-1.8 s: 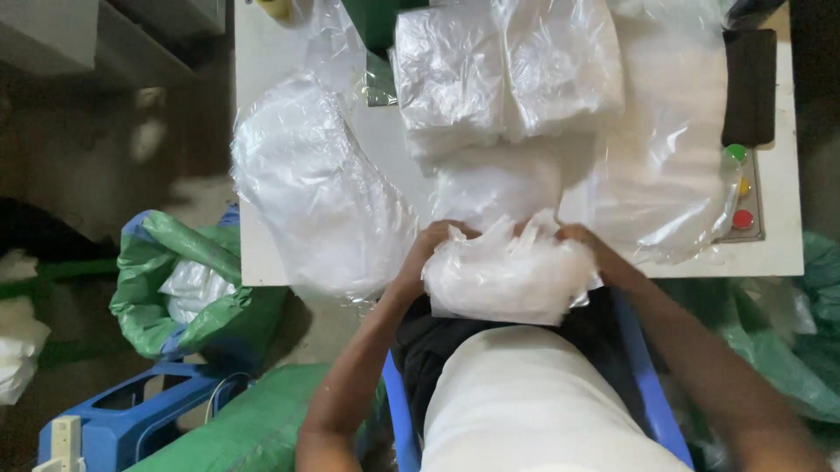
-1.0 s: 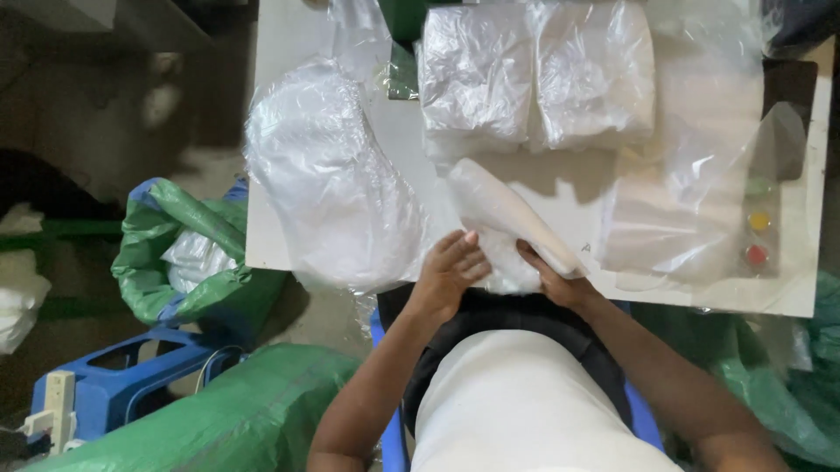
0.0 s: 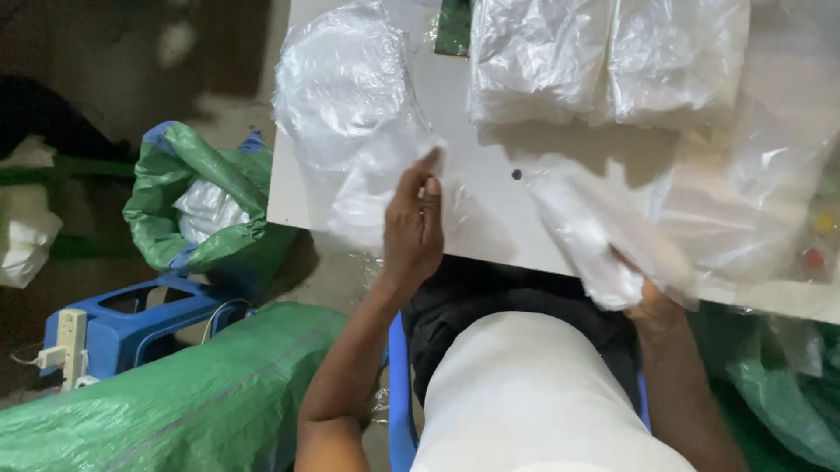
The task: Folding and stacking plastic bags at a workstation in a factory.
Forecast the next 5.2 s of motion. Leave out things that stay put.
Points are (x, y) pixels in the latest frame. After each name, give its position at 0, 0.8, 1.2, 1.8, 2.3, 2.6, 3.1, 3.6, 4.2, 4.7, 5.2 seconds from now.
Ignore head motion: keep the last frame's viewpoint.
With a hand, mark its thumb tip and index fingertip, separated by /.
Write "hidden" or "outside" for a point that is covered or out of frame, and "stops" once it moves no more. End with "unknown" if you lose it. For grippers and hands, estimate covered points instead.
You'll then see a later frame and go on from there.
bundle of translucent plastic bags: (606, 236) (600, 250) (543, 270) (583, 220) (532, 192) (560, 206) (546, 199) stops
bundle of translucent plastic bags: (748, 177) (748, 177) (748, 177) (748, 177) (748, 177) (748, 177) (748, 177) (776, 138) (782, 228) (557, 363) (521, 354)
clear plastic wrapper bag: (394, 184) (550, 211) (564, 211) (578, 220) (566, 204) (564, 206) (555, 201) stops
left hand: (431, 179)/(435, 185) (483, 193)/(479, 194) (495, 217)/(480, 202) (530, 243)/(533, 241) (618, 326)/(622, 318) (554, 223)/(549, 176) (693, 207)/(660, 171) (759, 165)/(700, 149) (678, 285)/(662, 265) (504, 372)/(522, 352) (506, 294)/(542, 313)
right hand: (608, 244)/(597, 215) (619, 265)/(600, 232) (561, 255)/(550, 205) (591, 250)/(605, 195) (583, 179)/(592, 164) (651, 197)/(691, 171) (743, 131)/(781, 111) (787, 185)/(810, 176) (736, 302)/(768, 257) (615, 404)/(538, 333) (569, 402)/(536, 323)

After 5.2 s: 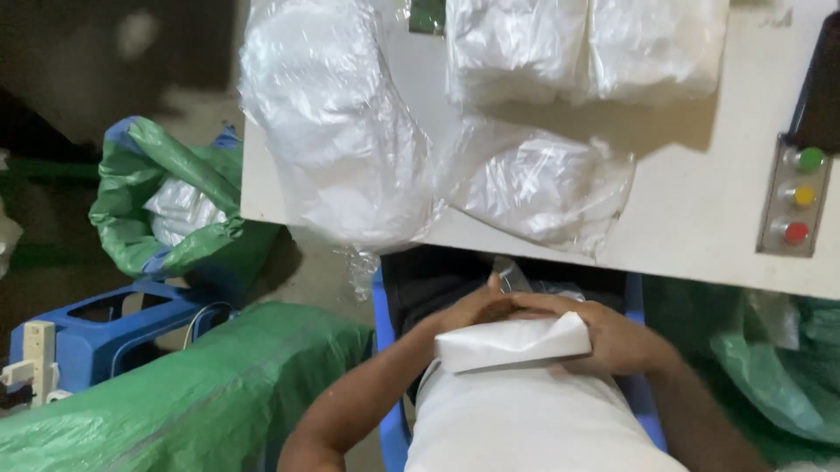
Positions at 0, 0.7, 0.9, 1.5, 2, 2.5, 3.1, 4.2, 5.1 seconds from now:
bundle of translucent plastic bags: (535, 184) hidden hidden hidden (532, 254) (566, 242) (639, 244) (525, 243) (551, 200)
bundle of translucent plastic bags: (514, 338) (528, 176) (536, 181) (538, 177) (535, 230) (572, 232) (639, 240) (526, 232) (552, 197)
clear plastic wrapper bag: hidden hidden hidden hidden hidden (372, 152) (578, 198) (548, 204) (554, 207)
left hand: (498, 278)/(534, 296) (486, 170)/(463, 120) (514, 166)/(522, 124) (509, 160)/(485, 112) (483, 221)/(474, 209) (388, 168)/(391, 174) (480, 189)/(513, 179) (497, 213)/(495, 202) (611, 253)/(615, 244)
right hand: (566, 385)/(529, 306) (538, 195)/(589, 145) (442, 181)/(434, 139) (583, 169)/(577, 163) (550, 261)/(558, 229) (582, 268)/(579, 219) (668, 300)/(672, 243) (562, 254)/(555, 235) (594, 219)/(600, 197)

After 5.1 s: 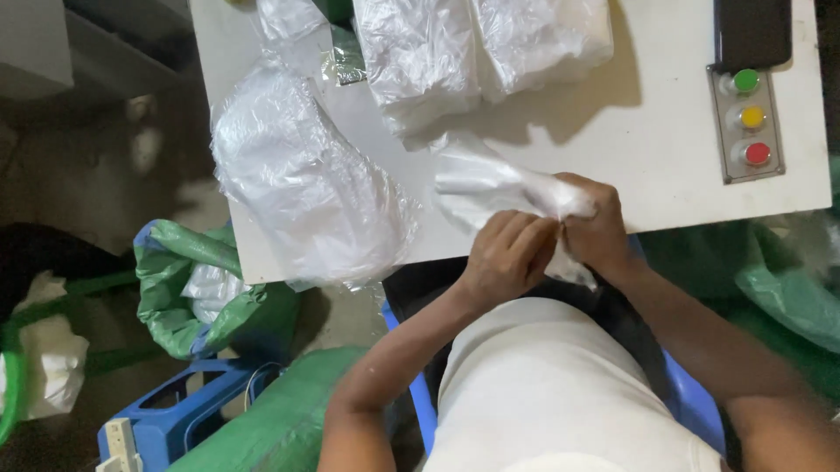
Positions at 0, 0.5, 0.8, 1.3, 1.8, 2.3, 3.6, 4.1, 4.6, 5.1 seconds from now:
bundle of translucent plastic bags: (505, 197) (537, 177) (547, 172) (540, 204) (538, 232) (514, 239) (499, 170) outside outside (523, 1)
bundle of translucent plastic bags: (505, 194) (537, 177) (547, 172) (540, 204) (538, 232) (514, 239) (499, 170) outside outside (523, 1)
clear plastic wrapper bag: (505, 203) (556, 173) (579, 167) (540, 203) (538, 232) (515, 238) (499, 169) outside outside outside
left hand: (553, 234)/(556, 225) (584, 247)/(573, 197) (528, 192)/(538, 152) (520, 221)/(509, 219) (536, 194)/(512, 171) (507, 217)/(498, 219) (531, 187)/(527, 196) (463, 36)/outside (425, 31)/(367, 2) (323, 77)/(357, 84)
right hand: (539, 206)/(543, 184) (595, 152)/(594, 127) (467, 211)/(464, 167) (538, 213)/(529, 191) (557, 184)/(559, 169) (619, 148)/(595, 144) (525, 174)/(532, 214) outside outside outside/(640, 2)

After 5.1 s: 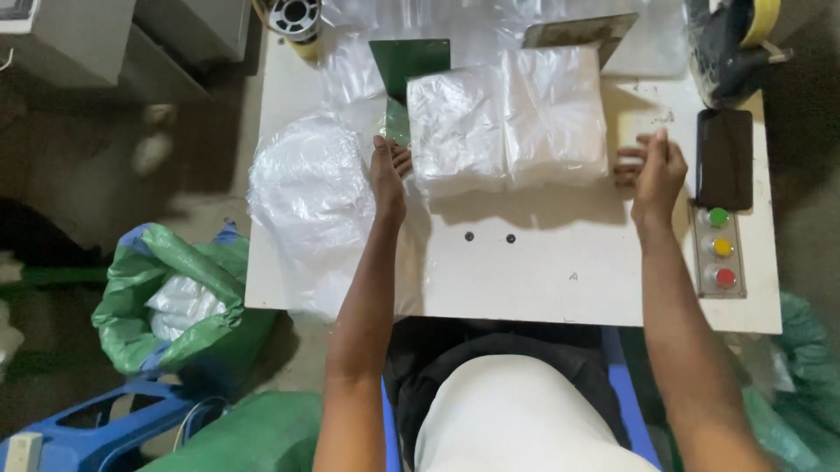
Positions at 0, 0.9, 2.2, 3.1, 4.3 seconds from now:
bundle of translucent plastic bags: (400, 24) (400, 24) (393, 17) (505, 224) (498, 261)
bundle of translucent plastic bags: (610, 26) (610, 26) (622, 13) (650, 184) (650, 184)
left hand: (376, 138)/(400, 148) (362, 131)/(385, 150) (371, 36)/(335, 47) (487, 240)/(479, 228) (477, 264)/(456, 255)
right hand: (657, 131)/(640, 139) (619, 184)/(613, 188) (638, 43)/(655, 28) (521, 234)/(528, 207) (519, 299)/(506, 264)

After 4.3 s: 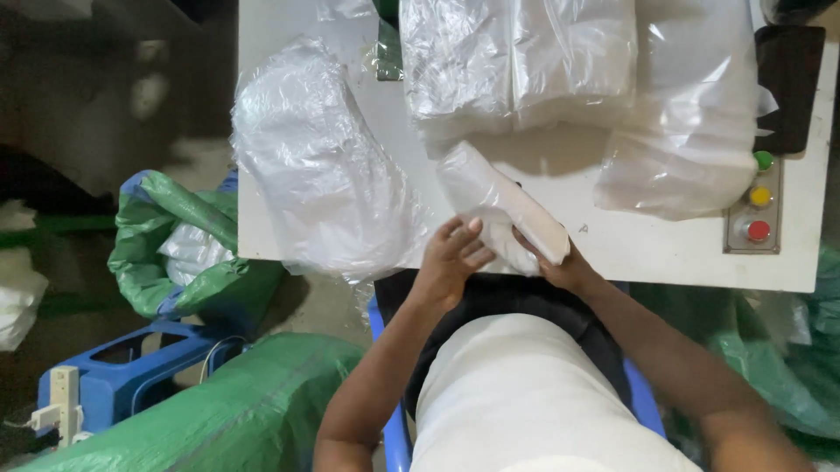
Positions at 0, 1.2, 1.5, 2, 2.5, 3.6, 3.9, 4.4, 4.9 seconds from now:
bundle of translucent plastic bags: (505, 210) (680, 212) (569, 238) (538, 255) (543, 229) (519, 209) stops
bundle of translucent plastic bags: (685, 111) (685, 111) (685, 111) (685, 111) (685, 111) (685, 111) (685, 111) (685, 111) (701, 89)
clear plastic wrapper bag: hidden (500, 211) (525, 208) (521, 190) (536, 217) (520, 207) (543, 200) stops
left hand: (479, 214)/(459, 203) (478, 195)/(483, 198) (443, 199)/(490, 196) (490, 216)/(481, 218) (489, 226)/(499, 196) (525, 219)/(507, 164) (493, 201)/(494, 162) (487, 203)/(476, 168) (472, 227)/(464, 204)
right hand: (527, 252)/(515, 213) (675, 224)/(694, 194) (576, 272)/(573, 244) (566, 260)/(573, 240) (545, 253)/(543, 216) (594, 235)/(560, 186) (495, 206)/(487, 165) (665, 161)/(716, 114) (744, 32)/(745, 48)

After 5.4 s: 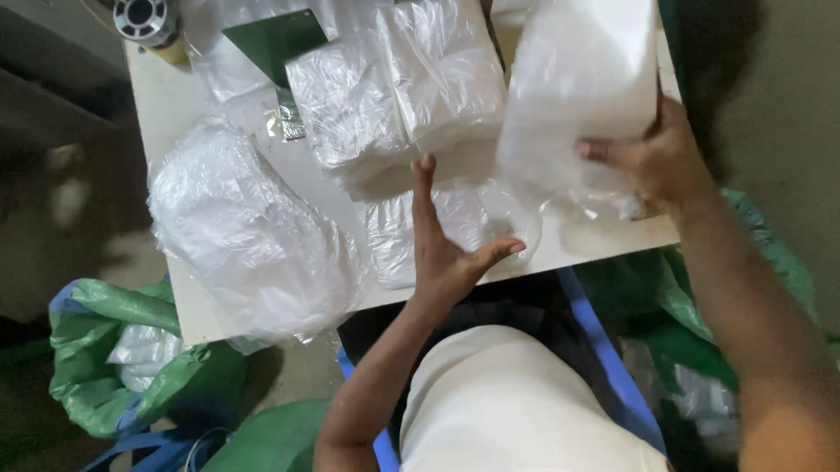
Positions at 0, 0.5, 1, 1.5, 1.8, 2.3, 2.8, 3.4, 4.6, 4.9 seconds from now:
bundle of translucent plastic bags: (427, 236) (427, 236) (427, 236) (427, 236) (432, 238) (440, 242) (446, 245) (460, 266) (512, 261) (538, 249)
bundle of translucent plastic bags: (580, 105) (493, 320) (466, 366) (456, 240) (432, 233) (443, 230) (448, 233) (470, 250) (516, 257) (547, 232)
clear plastic wrapper bag: hidden hidden hidden hidden hidden hidden hidden hidden (469, 241) (432, 246)
left hand: (514, 246)/(424, 169) (464, 345)/(476, 365) (470, 344)/(474, 312) (418, 291)/(411, 243) (414, 250)/(385, 231) (426, 237)/(410, 200) (423, 228)/(382, 200) (260, 272)/(252, 283) (405, 243)/(406, 230) (387, 228)/(388, 233)
right hand: (576, 155)/(597, 112) (554, 340)/(536, 260) (518, 368)/(447, 357) (483, 243)/(485, 227) (463, 250)/(473, 218) (402, 254)/(395, 206) (473, 207)/(471, 200) (481, 238)/(486, 234) (525, 285)/(513, 253) (566, 273)/(543, 210)

